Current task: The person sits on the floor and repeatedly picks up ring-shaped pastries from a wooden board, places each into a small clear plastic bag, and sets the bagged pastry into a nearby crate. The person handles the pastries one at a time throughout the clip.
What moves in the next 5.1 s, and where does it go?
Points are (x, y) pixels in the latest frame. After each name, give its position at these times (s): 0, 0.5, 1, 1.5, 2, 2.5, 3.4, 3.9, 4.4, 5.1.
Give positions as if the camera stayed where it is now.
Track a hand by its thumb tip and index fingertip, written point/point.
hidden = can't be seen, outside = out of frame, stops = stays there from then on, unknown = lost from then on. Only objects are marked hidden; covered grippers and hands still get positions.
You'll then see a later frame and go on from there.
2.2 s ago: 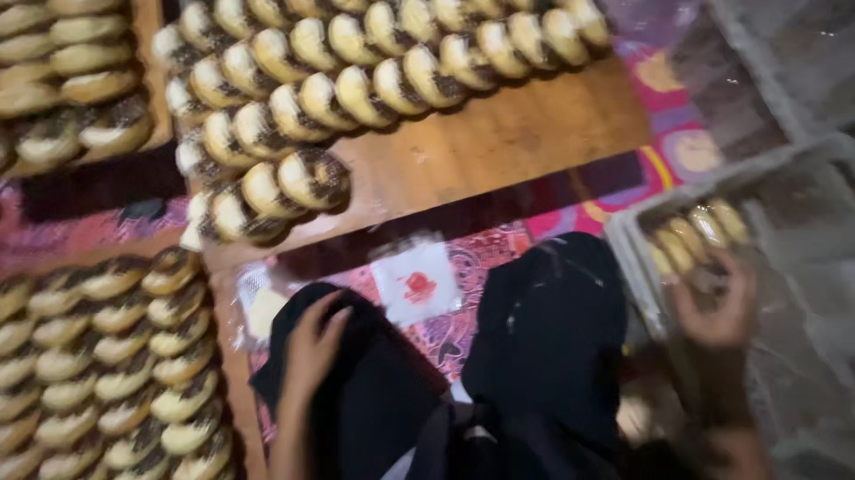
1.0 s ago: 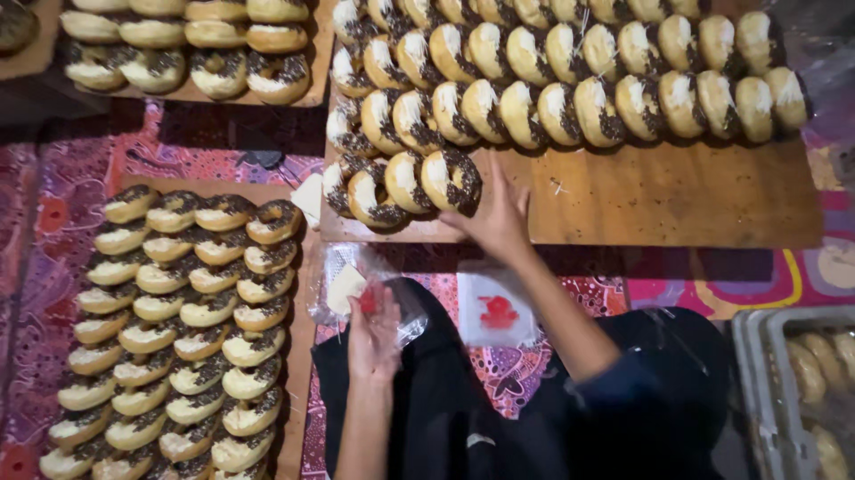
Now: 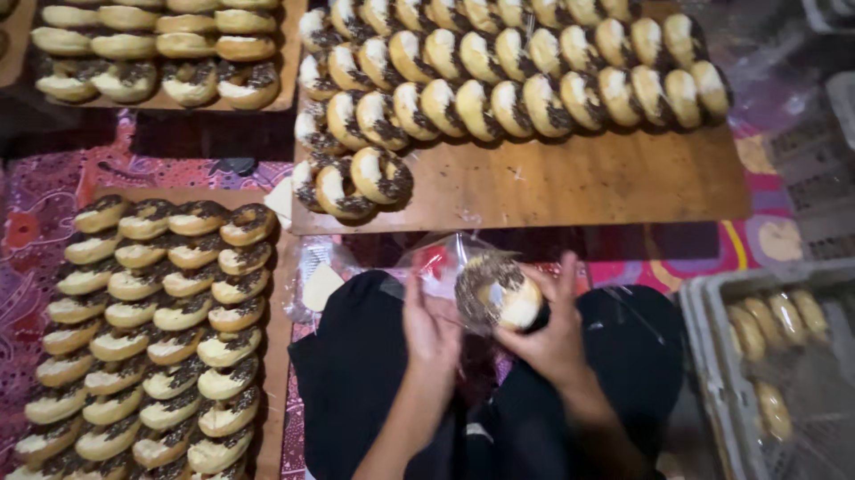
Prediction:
ring pastry with cream and sprinkles: (497, 296) (486, 293) (531, 365) (502, 445) (446, 362) (443, 329) (548, 265) stops
ring pastry with cream and sprinkles: (381, 176) (381, 176) (381, 176) (381, 176) (381, 176) (381, 176) (381, 176) (381, 176) (467, 203) (497, 303)
clear plastic bag with red logo: (448, 271) (489, 290) (531, 365) (503, 448) (446, 368) (443, 329) (548, 265) stops
clear plastic bag with red logo: (474, 294) (474, 294) (474, 294) (474, 294) (474, 294) (474, 294) (486, 300) (413, 314) (360, 299) (452, 287)
left hand: (411, 277)/(425, 252) (477, 299)/(490, 287) (502, 331)/(517, 333) (514, 443)/(526, 440) (399, 341)/(408, 336) (414, 349)/(413, 327) (460, 309)/(450, 264) (381, 301)/(406, 292) (338, 301)/(346, 287) (434, 291)/(422, 273)
right hand: (493, 328)/(577, 251) (523, 335)/(592, 276) (558, 349)/(547, 322) (583, 390)/(573, 315) (477, 316)/(459, 318) (470, 324)/(468, 304) (454, 275)/(464, 268) (438, 391)/(411, 335) (465, 245)/(476, 164) (488, 337)/(573, 261)

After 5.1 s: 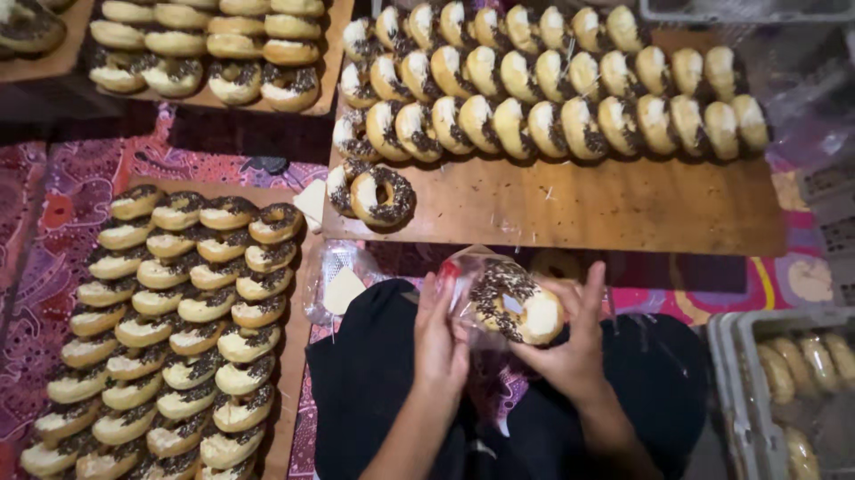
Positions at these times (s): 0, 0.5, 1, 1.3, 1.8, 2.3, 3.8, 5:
ring pastry with cream and sprinkles: (517, 304) (547, 338) (507, 299) (545, 369) (498, 429) (516, 436) (566, 269) (566, 269)
ring pastry with cream and sprinkles: (382, 197) (382, 197) (382, 197) (382, 197) (382, 197) (382, 197) (382, 197) (467, 208)
clear plastic bag with red logo: (468, 287) (524, 311) (508, 297) (537, 362) (513, 420) (522, 430) (566, 269) (566, 269)
clear plastic bag with red logo: (493, 311) (493, 311) (493, 311) (493, 311) (493, 311) (493, 311) (487, 297) (356, 268)
left hand: (451, 288)/(440, 270) (509, 318)/(530, 290) (499, 303)/(525, 296) (505, 339)/(497, 315) (483, 396)/(494, 390) (503, 433)/(516, 416) (464, 312)/(457, 273) (335, 279)/(352, 267)
right hand: (504, 338)/(598, 268) (521, 371)/(652, 302) (544, 348)/(616, 293) (571, 332)/(563, 318) (645, 331)/(646, 324) (638, 353)/(628, 299) (484, 289)/(487, 273) (466, 245)/(480, 173)

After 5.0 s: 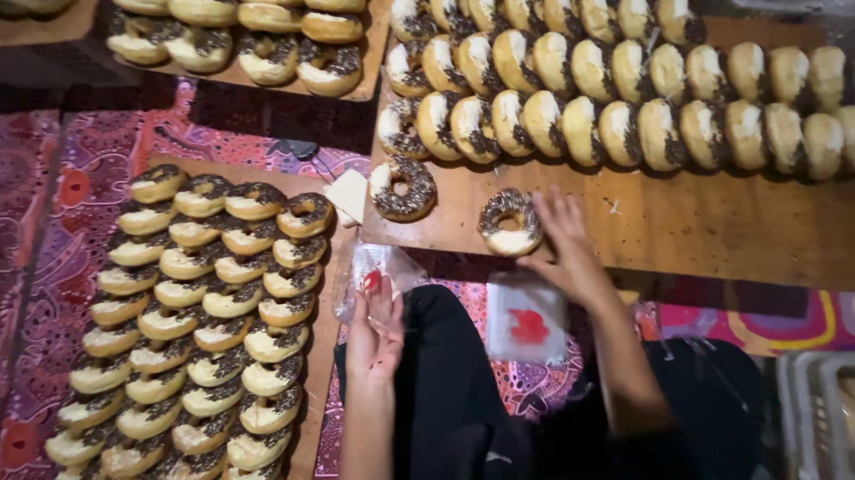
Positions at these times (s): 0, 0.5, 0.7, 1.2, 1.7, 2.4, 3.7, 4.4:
ring pastry with cream and sprinkles: (604, 300) (604, 300) (604, 300) (604, 300) (604, 300) (604, 300) outside hidden
ring pastry with cream and sprinkles: (612, 292) (612, 292) (612, 292) (612, 292) (612, 292) (612, 292) outside hidden
ring pastry with cream and sprinkles: (510, 224) (530, 335) (522, 331) (574, 385) (550, 473) (472, 370) outside hidden
clear plastic bag with red logo: (604, 300) (604, 300) (604, 300) (604, 300) (604, 300) (604, 300) outside hidden
clear plastic bag with red logo: (612, 292) (612, 292) (612, 292) (612, 292) (612, 292) (612, 292) outside hidden
clear plastic bag with red logo: (381, 283) (452, 293) (516, 331) (595, 414) outside (492, 397) outside hidden
left hand: (356, 292)/(374, 278) (417, 287)/(441, 276) (483, 317)/(489, 296) (538, 369)/(516, 336) (536, 468)/(542, 453) (430, 356)/(436, 347) (649, 453)/(659, 400) (498, 332)/(486, 285)
right hand: (507, 265)/(529, 186) (525, 363)/(624, 284) (526, 374)/(632, 309) (603, 366)/(599, 352) (685, 415)/(678, 368) (506, 340)/(488, 343) outside (552, 327)/(549, 303)

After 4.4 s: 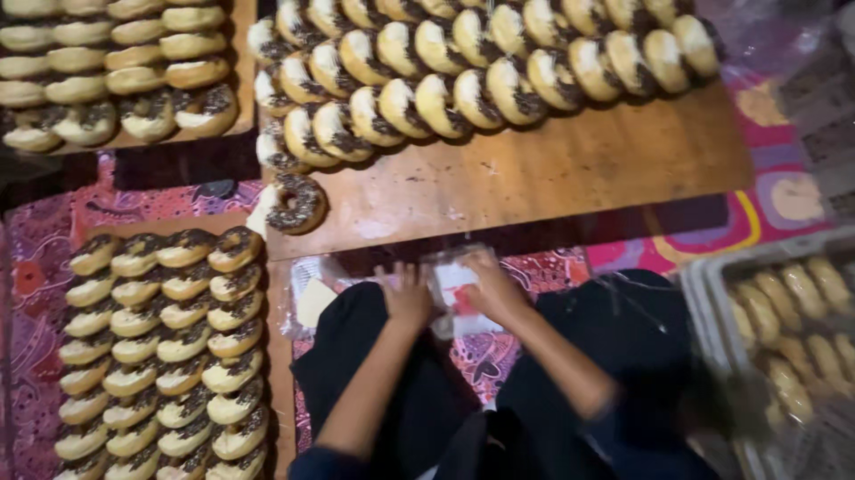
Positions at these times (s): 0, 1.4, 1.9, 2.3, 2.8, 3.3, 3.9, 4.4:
ring pastry with cream and sprinkles: (294, 204) (294, 204) (413, 282) (440, 286) (482, 396) outside (352, 328) (514, 250)
clear plastic bag with red logo: (466, 295) (324, 290) (388, 270) (441, 279) (487, 385) (473, 468) (355, 326) (516, 250)
left hand: (441, 307)/(422, 266) (293, 300)/(316, 284) (338, 274)/(367, 256) (420, 288)/(428, 271) (451, 363)/(468, 351) outside/(498, 470) (321, 358)/(322, 356) (437, 310)/(411, 269)
right hand: (483, 290)/(476, 269) (407, 238)/(444, 167) (408, 323)/(465, 231) (452, 333)/(504, 248) (500, 366)/(488, 344) (535, 423)/(515, 362) (389, 320)/(387, 318) (511, 242)/(530, 234)

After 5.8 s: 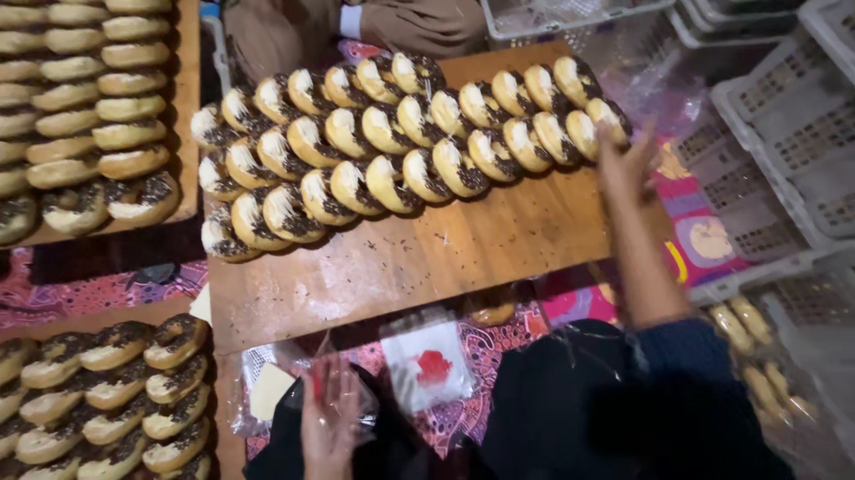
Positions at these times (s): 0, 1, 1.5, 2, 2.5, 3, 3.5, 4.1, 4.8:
ring pastry with cream and sprinkles: (609, 124) (539, 254) (424, 414) (465, 463) outside outside (331, 438) (496, 299) (489, 306)
clear plastic bag with red logo: (334, 389) (368, 361) (403, 410) (443, 474) outside outside (327, 441) (495, 299) (489, 306)
left hand: (309, 375)/(331, 358) (338, 363)/(363, 338) (393, 400)/(390, 373) (419, 439)/(409, 411) outside outside (317, 477)/(308, 464) (407, 382)/(385, 341) (388, 366)/(361, 335)
right hand: (592, 128)/(642, 116) (510, 281)/(604, 265) (433, 459)/(496, 365) (478, 421)/(467, 406) (542, 443)/(537, 420) outside (370, 423)/(375, 419) (454, 314)/(461, 312) (398, 363)/(406, 360)

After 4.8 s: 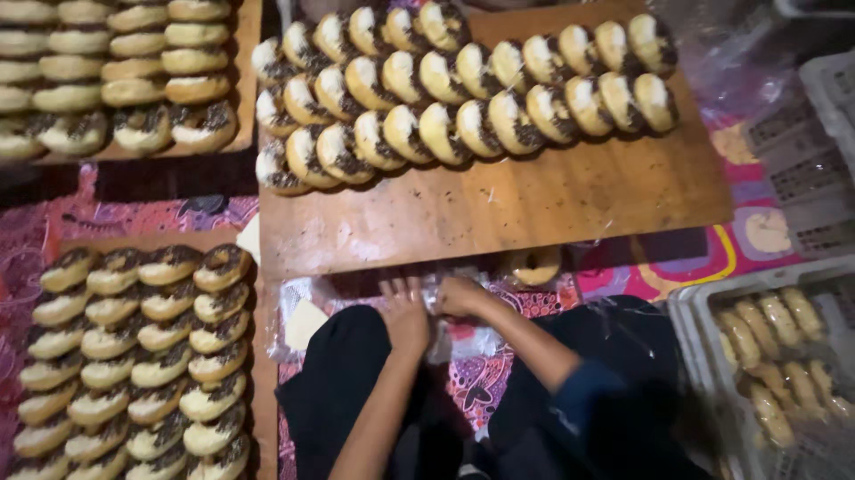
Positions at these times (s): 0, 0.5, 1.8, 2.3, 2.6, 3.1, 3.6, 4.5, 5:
ring pastry with cream and sprinkles: (536, 275) (536, 275) (536, 275) (536, 275) (536, 275) (536, 275) (536, 275) (546, 288) outside
ring pastry with cream and sprinkles: (534, 263) (534, 263) (534, 263) (534, 263) (534, 263) (534, 263) (534, 263) (547, 302) outside
ring pastry with cream and sprinkles: (655, 103) (665, 90) (496, 377) (520, 444) outside outside (352, 379) (560, 322) outside
clear plastic bag with red logo: (536, 275) (536, 275) (536, 275) (536, 275) (536, 275) (536, 275) (536, 275) (546, 288) outside
clear plastic bag with red logo: (534, 263) (534, 263) (534, 263) (534, 263) (534, 263) (534, 263) (534, 263) (547, 302) outside
clear plastic bag with red logo: (461, 320) (360, 321) (483, 399) outside outside outside (343, 396) (593, 323) outside
left hand: (425, 308)/(404, 275) (329, 324)/(349, 315) (465, 336)/(472, 317) (464, 380)/(472, 358) (498, 459)/(507, 444) outside/(489, 468) (336, 410)/(334, 404) (506, 328)/(504, 298) (494, 382)/(497, 345)
right hand: (438, 306)/(444, 306) (646, 91)/(719, 85) (502, 382)/(578, 310) (535, 374)/(526, 356) (543, 437)/(546, 422) outside/(470, 457) (408, 361)/(405, 364) (558, 330)/(562, 281) outside

